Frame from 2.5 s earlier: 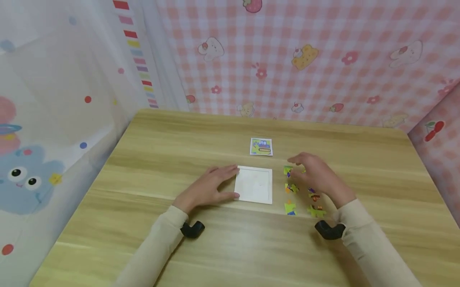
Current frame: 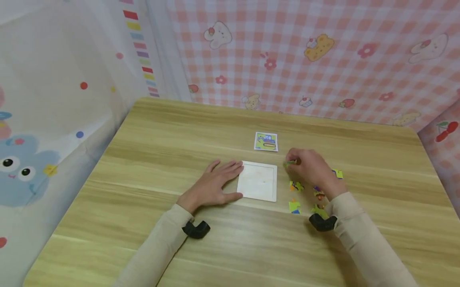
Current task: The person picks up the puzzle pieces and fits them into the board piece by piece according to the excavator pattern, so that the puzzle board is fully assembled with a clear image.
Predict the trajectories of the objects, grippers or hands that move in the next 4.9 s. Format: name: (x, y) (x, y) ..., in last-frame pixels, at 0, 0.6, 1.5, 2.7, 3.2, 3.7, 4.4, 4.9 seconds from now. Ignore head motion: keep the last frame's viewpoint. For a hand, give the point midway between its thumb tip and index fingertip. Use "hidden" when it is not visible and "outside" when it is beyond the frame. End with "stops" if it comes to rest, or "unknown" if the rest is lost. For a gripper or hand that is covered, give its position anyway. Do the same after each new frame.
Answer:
green corner puzzle piece with excavator arm joint: (290, 163) (258, 169) (247, 169) stops
right hand: (283, 163) (259, 165) (247, 166) (245, 170) (248, 163) (288, 144) (306, 170) (306, 171)

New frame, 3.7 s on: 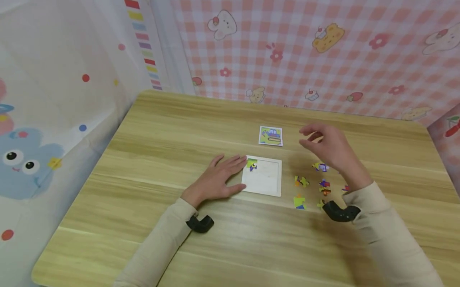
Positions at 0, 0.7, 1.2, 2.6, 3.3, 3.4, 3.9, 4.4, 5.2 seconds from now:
green puzzle piece with blue cab window: (321, 167) (319, 166) (319, 165) (293, 150) (263, 163) stops
right hand: (294, 139) (311, 166) (311, 166) (291, 149) (262, 160) stops

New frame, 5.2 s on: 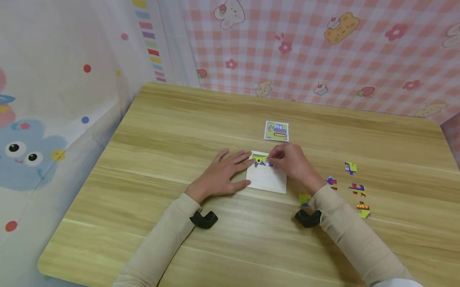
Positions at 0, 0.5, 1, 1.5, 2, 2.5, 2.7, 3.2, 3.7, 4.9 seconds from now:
green corner puzzle piece with blue cab edge: (351, 167) (351, 167) (351, 167) (351, 167) (352, 166) (352, 165) (353, 165) (329, 152) (289, 157) (279, 162)
right hand: (266, 159) (263, 161) (290, 145) (344, 148) (343, 165) (344, 165) (345, 165) (324, 151) (288, 155) (277, 160)

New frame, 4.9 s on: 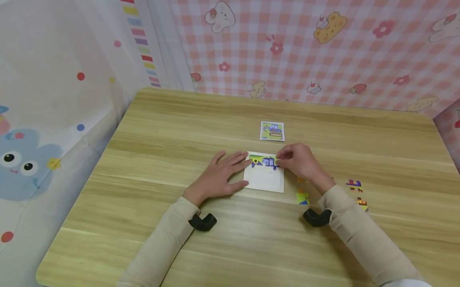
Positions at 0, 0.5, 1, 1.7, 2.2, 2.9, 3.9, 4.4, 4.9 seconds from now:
green puzzle piece with orange patch: (301, 179) (301, 179) (301, 179) (301, 179) (305, 174) (305, 175) (280, 164) (257, 169) (253, 168)
right hand: (273, 160) (272, 160) (272, 156) (295, 171) (295, 174) (295, 174) (273, 165) (254, 168) (251, 166)

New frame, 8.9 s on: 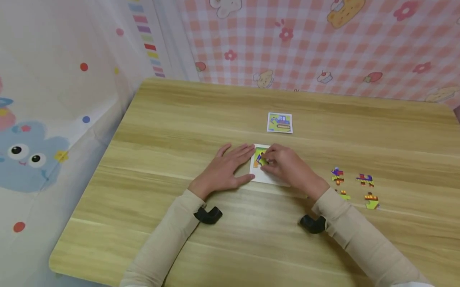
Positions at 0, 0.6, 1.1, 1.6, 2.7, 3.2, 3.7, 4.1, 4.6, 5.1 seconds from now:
right hand: (259, 164) (259, 163) (257, 163) (258, 162) (260, 163) (289, 148) (327, 161) (327, 173) stops

